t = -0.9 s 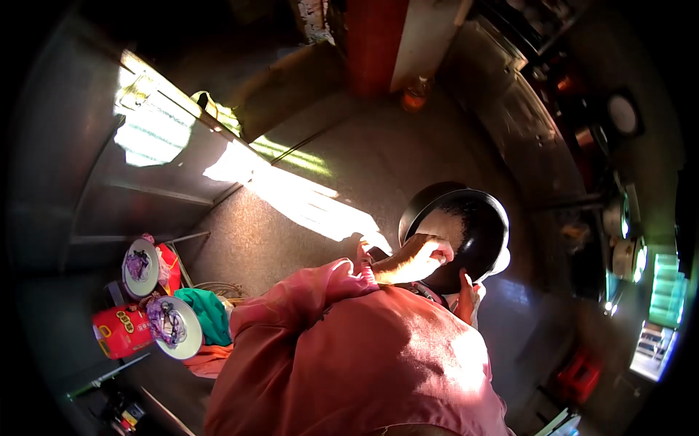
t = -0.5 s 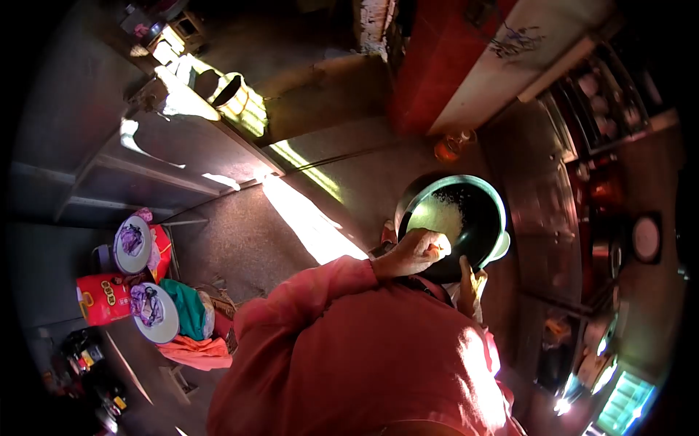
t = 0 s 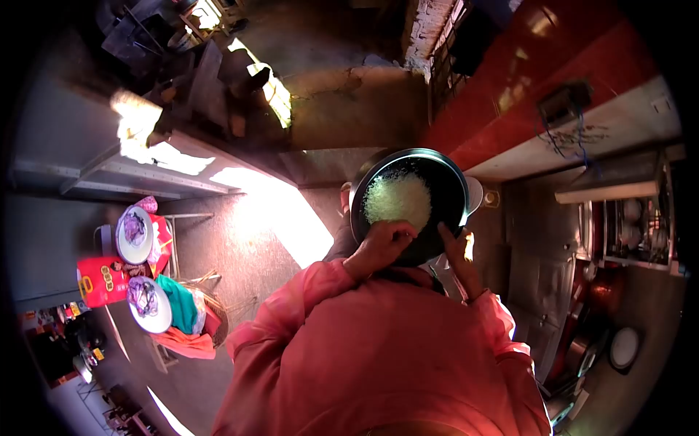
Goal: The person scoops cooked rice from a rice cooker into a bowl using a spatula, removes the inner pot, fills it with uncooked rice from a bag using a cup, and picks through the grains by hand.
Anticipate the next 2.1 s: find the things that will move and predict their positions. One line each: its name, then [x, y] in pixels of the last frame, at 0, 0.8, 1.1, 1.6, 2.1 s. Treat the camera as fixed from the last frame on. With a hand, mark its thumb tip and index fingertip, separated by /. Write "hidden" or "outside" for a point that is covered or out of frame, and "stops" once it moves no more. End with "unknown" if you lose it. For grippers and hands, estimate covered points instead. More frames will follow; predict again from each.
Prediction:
black inner pot with rice: [410, 206] [389, 43] [369, 11] outside outside
left hand: [410, 238]/[413, 236] [383, 40]/[386, 41] [368, 6]/[370, 8] outside outside
right hand: [439, 225]/[442, 230] [410, 47]/[410, 55] [390, 10]/[391, 18] outside outside

